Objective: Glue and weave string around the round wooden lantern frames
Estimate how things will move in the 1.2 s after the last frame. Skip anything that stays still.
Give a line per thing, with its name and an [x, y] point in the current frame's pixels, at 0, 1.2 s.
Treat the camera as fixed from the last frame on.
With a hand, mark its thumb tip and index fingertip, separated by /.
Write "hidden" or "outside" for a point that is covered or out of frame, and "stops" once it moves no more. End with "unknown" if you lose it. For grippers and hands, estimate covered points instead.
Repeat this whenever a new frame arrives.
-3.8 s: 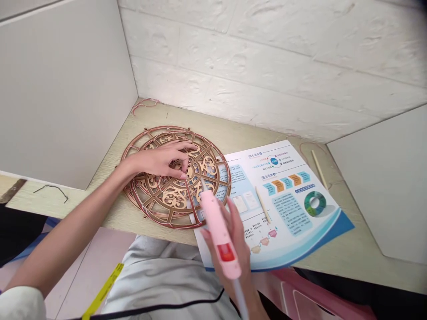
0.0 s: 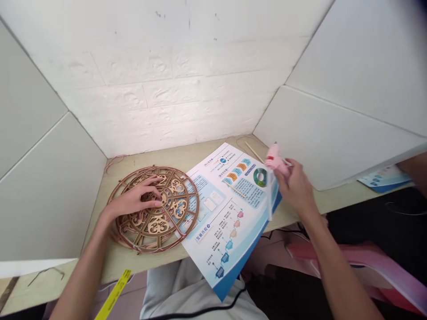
pink hot glue gun: [276, 164] [289, 159]
right hand: [273, 170]/[275, 156] [281, 170]/[280, 168]

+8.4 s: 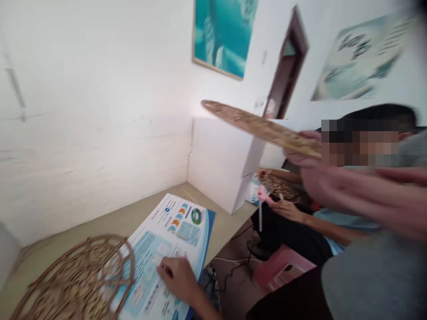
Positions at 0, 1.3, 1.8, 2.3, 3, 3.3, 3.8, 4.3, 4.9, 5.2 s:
blue and white brochure: [167, 253] [167, 253] [167, 253] [167, 253] [167, 253] [167, 253] [167, 253] [169, 262] [171, 257] [172, 258]
thin pink string: hidden hidden [187, 176] [174, 112] [186, 198] [183, 194] [179, 189] [185, 193] [175, 193] [176, 200]
thin wooden stick: hidden hidden [187, 200] [187, 200] [163, 234] [161, 233] [161, 233] [166, 241] stops
right hand: [164, 262]/[164, 252] [175, 194]/[177, 193] [179, 161]/[178, 162] [167, 113]/[169, 117] [178, 188]/[179, 187] unknown

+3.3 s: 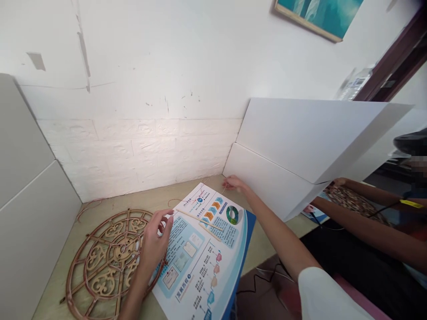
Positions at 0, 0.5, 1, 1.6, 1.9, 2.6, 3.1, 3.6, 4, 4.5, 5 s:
blue and white brochure: [202, 252] [202, 252] [202, 250] [207, 248] [209, 250] [217, 256] [212, 259] stops
thin pink string: [221, 184] [217, 177] [222, 183] [210, 180] [209, 187] stops
thin wooden stick: [198, 220] [199, 221] [207, 232] stops
left hand: [172, 216]/[175, 215] [174, 219]/[178, 217] [192, 207]/[185, 200] [196, 208]/[201, 203] [196, 210]/[205, 206] [200, 214]/[208, 210] [199, 214]/[206, 211] [198, 215]/[205, 213] stops

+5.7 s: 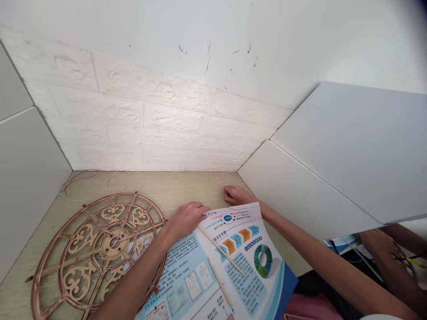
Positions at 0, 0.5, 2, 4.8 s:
blue and white brochure: [216, 268] [216, 268] [217, 263] [201, 250]
thin pink string: [218, 180] [216, 180] [226, 184] [209, 88]
thin wooden stick: [222, 252] [222, 252] [222, 252] [210, 282]
left hand: [206, 215]/[211, 215] [206, 215]/[211, 215] [206, 215]/[211, 211] [157, 212]/[158, 221]
right hand: [222, 200]/[222, 194] [223, 201]/[222, 196] [227, 190]/[226, 186] outside

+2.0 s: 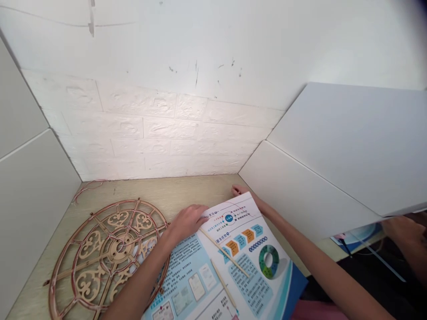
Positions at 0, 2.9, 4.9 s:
blue and white brochure: [220, 265] [204, 253] [204, 253]
thin pink string: [227, 187] [194, 106] hidden
thin wooden stick: [224, 253] [200, 266] [154, 262]
left hand: [207, 218]/[212, 214] [158, 216]/[160, 224] unknown
right hand: [228, 193]/[227, 189] outside [163, 249]/[169, 254]

